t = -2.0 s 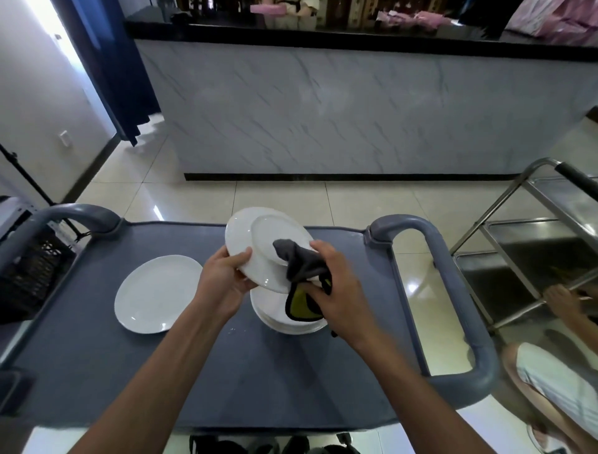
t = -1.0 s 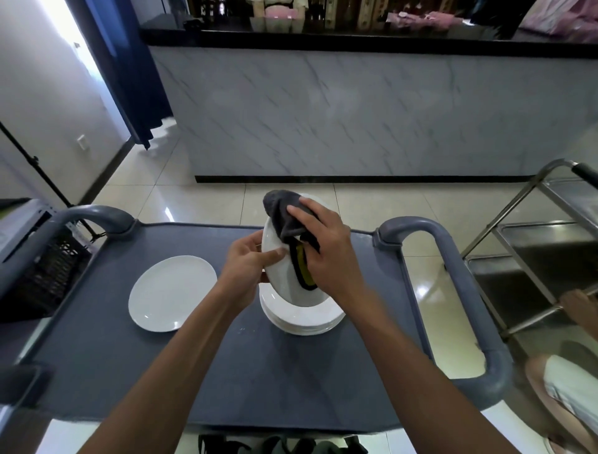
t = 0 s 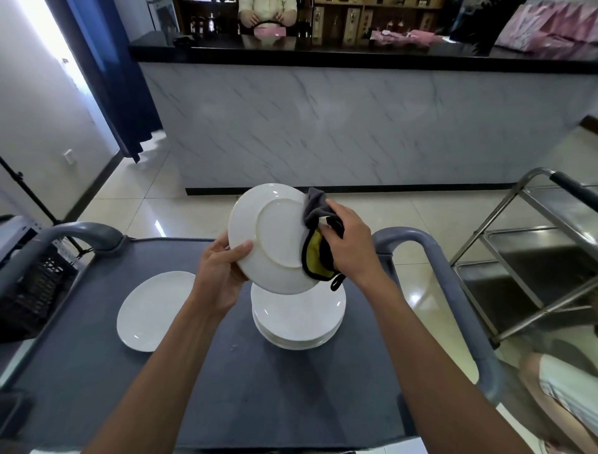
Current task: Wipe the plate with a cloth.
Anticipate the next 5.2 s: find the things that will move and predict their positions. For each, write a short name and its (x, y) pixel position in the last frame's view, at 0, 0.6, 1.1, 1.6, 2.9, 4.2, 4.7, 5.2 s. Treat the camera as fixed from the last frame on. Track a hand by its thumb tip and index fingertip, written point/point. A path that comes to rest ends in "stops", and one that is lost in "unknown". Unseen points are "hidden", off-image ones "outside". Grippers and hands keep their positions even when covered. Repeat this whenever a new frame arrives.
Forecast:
white plate: (278, 238) (269, 213) (277, 221) (294, 239) (289, 241) (298, 241) (301, 261) (297, 279)
gray and yellow cloth: (320, 235) (291, 239) (311, 246) (337, 232) (329, 236) (357, 262) (370, 267) (360, 275)
left hand: (251, 244)/(255, 226) (253, 225)/(252, 209) (250, 226)/(254, 212) (261, 238)/(270, 225) (258, 243)/(265, 226) (282, 241)/(279, 247) (293, 285)/(308, 278) (283, 309)/(301, 304)
right hand: (322, 225)/(328, 202) (291, 249)/(297, 213) (321, 256)/(320, 221) (345, 232)/(345, 202) (331, 230)/(337, 202) (366, 271)/(363, 236) (379, 273)/(379, 242) (368, 282)/(367, 250)

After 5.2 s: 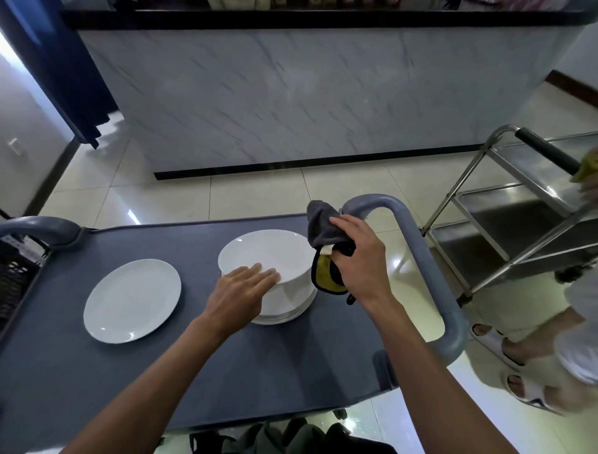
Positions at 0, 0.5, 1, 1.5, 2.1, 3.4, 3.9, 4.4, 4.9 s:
white plate: (266, 256) (265, 266) (265, 273) stops
white plate: (133, 301) (133, 301) (133, 301) (133, 301) (133, 301) (134, 294) (128, 287) (135, 241) (182, 222)
gray and yellow cloth: (327, 245) (320, 257) (314, 261) (295, 262) (188, 257) (117, 300) (113, 293) (118, 246) (187, 197)
left hand: (254, 286)/(272, 280) (246, 320)/(269, 295) (251, 319)/(272, 298) (263, 305)/(264, 302) (158, 290)/(159, 291) (95, 315)/(98, 305) (96, 307)/(102, 285) (106, 265)/(107, 240) (151, 240)/(150, 214)
right hand: (335, 251)/(332, 219) (329, 263)/(324, 231) (321, 269)/(315, 238) (305, 268)/(297, 237) (203, 261)/(185, 232) (119, 315)/(117, 288) (122, 307)/(110, 284) (130, 256)/(109, 238) (197, 206)/(178, 184)

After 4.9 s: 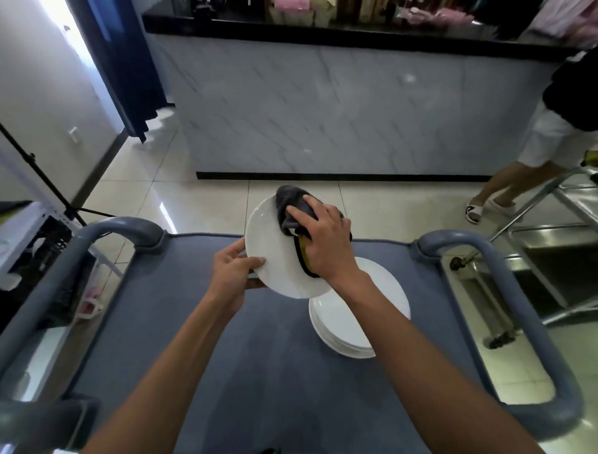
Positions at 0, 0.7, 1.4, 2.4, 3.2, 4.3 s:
white plate: (292, 246) (346, 234) (371, 230) (390, 250) (383, 246) (367, 229)
gray and yellow cloth: (298, 222) (367, 251) (393, 252) (372, 248) (412, 218) (384, 249)
left hand: (263, 262)/(266, 236) (318, 255)/(318, 232) (339, 252)/(344, 232) (357, 267)/(363, 242) (349, 266)/(354, 238) (336, 254)/(335, 228)
right hand: (307, 232)/(292, 208) (374, 264)/(364, 236) (402, 271)/(392, 240) (379, 265)/(363, 238) (421, 227)/(410, 198) (390, 270)/(380, 238)

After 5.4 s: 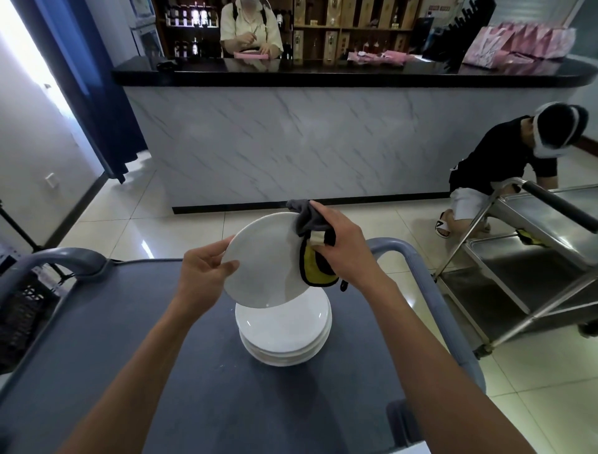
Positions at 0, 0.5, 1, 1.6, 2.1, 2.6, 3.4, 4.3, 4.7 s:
white plate: (269, 259) (269, 259) (276, 256) (270, 272) (266, 263) (282, 280) (278, 285) (256, 250) (255, 247)
gray and yellow cloth: (315, 242) (315, 251) (319, 253) (302, 282) (295, 296) (284, 284) (292, 254) (285, 273) (260, 283)
left hand: (237, 264)/(241, 235) (234, 262)/(240, 246) (223, 254)/(244, 271) (246, 276)/(252, 274) (247, 276)/(245, 257) (267, 288)/(270, 267) (258, 294)/(260, 269) (233, 266)/(230, 244) (231, 262)/(229, 242)
right hand: (318, 247)/(314, 202) (331, 264)/(313, 223) (330, 256)/(324, 230) (323, 293)/(304, 270) (320, 310)/(293, 270) (304, 290)/(281, 252) (312, 254)/(290, 220) (304, 283)/(290, 245) (280, 301)/(262, 263)

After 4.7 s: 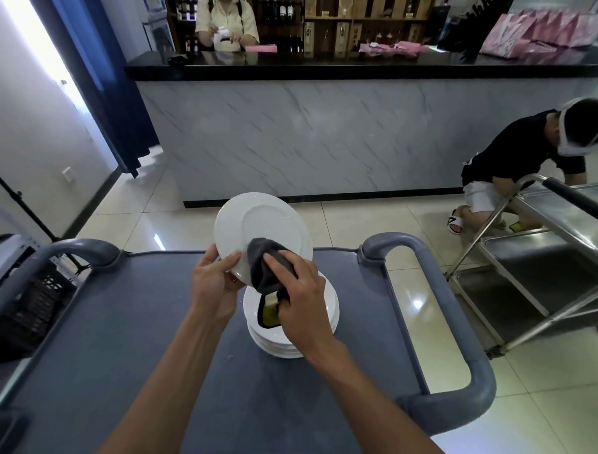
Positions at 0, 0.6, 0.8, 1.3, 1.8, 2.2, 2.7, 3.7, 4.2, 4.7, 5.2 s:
white plate: (263, 240) (274, 257) (282, 269) (278, 268) (276, 269) (274, 262) (277, 260) (285, 248) (289, 273) (290, 292) (288, 299)
gray and yellow cloth: (267, 275) (319, 255) (318, 245) (266, 249) (282, 244) (297, 245) (297, 246) (326, 276) (350, 276) (341, 282) (334, 287)
left hand: (239, 254)/(237, 235) (239, 266)/(245, 246) (249, 274)/(255, 252) (256, 271)/(260, 247) (246, 275)/(253, 251) (242, 269)/(249, 248) (246, 263)/(252, 243) (272, 255)/(279, 246) (276, 293)/(295, 287) (275, 337)/(296, 322) (283, 345)/(300, 328)
right hand: (287, 294)/(270, 256) (340, 264)/(321, 225) (338, 247)/(318, 210) (285, 255)/(259, 222) (301, 246)/(277, 211) (306, 252)/(297, 214) (288, 259)/(292, 230) (336, 285)/(329, 259) (359, 281)/(353, 255) (350, 287)/(344, 262) (342, 293)/(335, 268)

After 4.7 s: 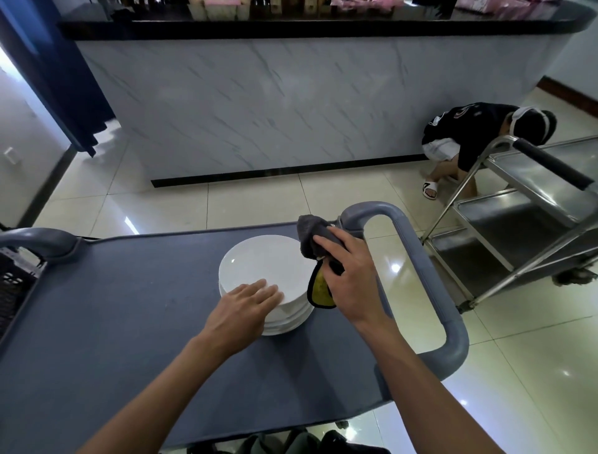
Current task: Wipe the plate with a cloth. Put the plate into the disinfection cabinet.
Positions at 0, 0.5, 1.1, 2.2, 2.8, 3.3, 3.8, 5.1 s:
gray and yellow cloth: (319, 256) (311, 262) (251, 266) (147, 321) stops
left hand: (254, 317)/(275, 300) (263, 324)/(279, 306) (226, 291)/(230, 284) (112, 310)/(119, 302) (184, 273)/(191, 266) (235, 269)/(235, 256) (229, 276)/(240, 263) (242, 281)/(231, 253)
right hand: (328, 262)/(320, 236) (320, 268)/(311, 243) (258, 270)/(243, 244) (132, 324)/(141, 298) (211, 270)/(218, 253) (293, 289)/(315, 265) (292, 289)/(310, 267) (283, 291)/(321, 265)

